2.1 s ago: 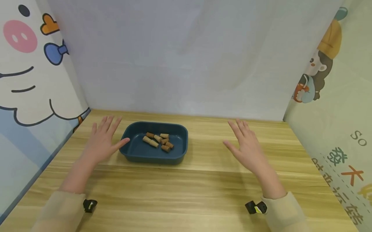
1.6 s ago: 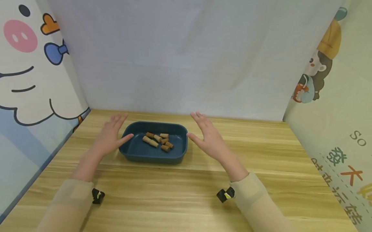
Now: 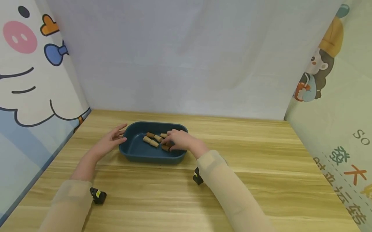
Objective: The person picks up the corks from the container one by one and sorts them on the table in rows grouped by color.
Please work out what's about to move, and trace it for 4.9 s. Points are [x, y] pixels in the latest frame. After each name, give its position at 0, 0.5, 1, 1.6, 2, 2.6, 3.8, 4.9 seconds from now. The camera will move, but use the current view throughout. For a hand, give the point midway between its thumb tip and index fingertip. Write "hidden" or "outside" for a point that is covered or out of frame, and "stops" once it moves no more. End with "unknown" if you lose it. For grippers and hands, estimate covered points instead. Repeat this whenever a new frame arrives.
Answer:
brown cork: [165, 148] [165, 147] [164, 144] [172, 136] [180, 131] [194, 128] [204, 138] [205, 140]
right hand: [165, 146] [164, 146] [163, 143] [170, 135] [177, 132] [190, 127] [200, 137] [203, 137]

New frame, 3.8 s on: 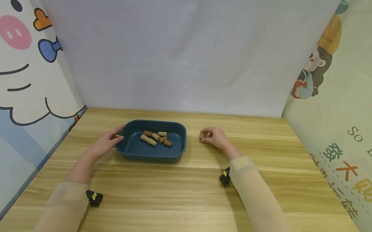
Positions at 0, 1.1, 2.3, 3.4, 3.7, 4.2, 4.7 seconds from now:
right hand: [198, 135] [201, 135] [180, 134] [166, 139] [166, 141] [165, 142] [162, 138]

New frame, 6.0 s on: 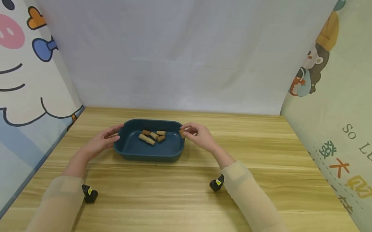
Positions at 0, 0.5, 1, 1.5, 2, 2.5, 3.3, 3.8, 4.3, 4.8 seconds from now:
brown cork: [183, 133] [197, 132] [207, 133] [210, 134] [211, 136] [211, 136] [210, 136] stops
right hand: [180, 130] [194, 129] [204, 130] [206, 132] [207, 136] [206, 136] stops

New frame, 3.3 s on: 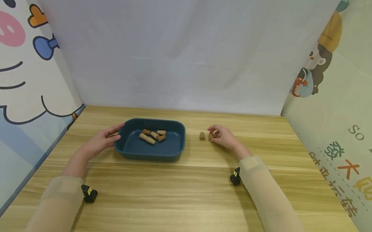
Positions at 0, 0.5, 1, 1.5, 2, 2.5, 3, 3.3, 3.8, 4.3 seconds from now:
right hand: [206, 134] [206, 135] [208, 133] [205, 134] [207, 134] [207, 131] [197, 128] [190, 129] [172, 128] [161, 131]

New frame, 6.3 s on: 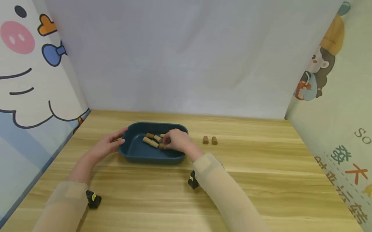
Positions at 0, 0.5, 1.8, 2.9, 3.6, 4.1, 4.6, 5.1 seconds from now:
brown cork: [162, 146] [160, 140] [175, 129] [189, 132] [202, 134] [213, 134] [222, 135] [224, 138]
right hand: [163, 144] [162, 139] [174, 129] [185, 133] [197, 132] [208, 130] [216, 133] [219, 137]

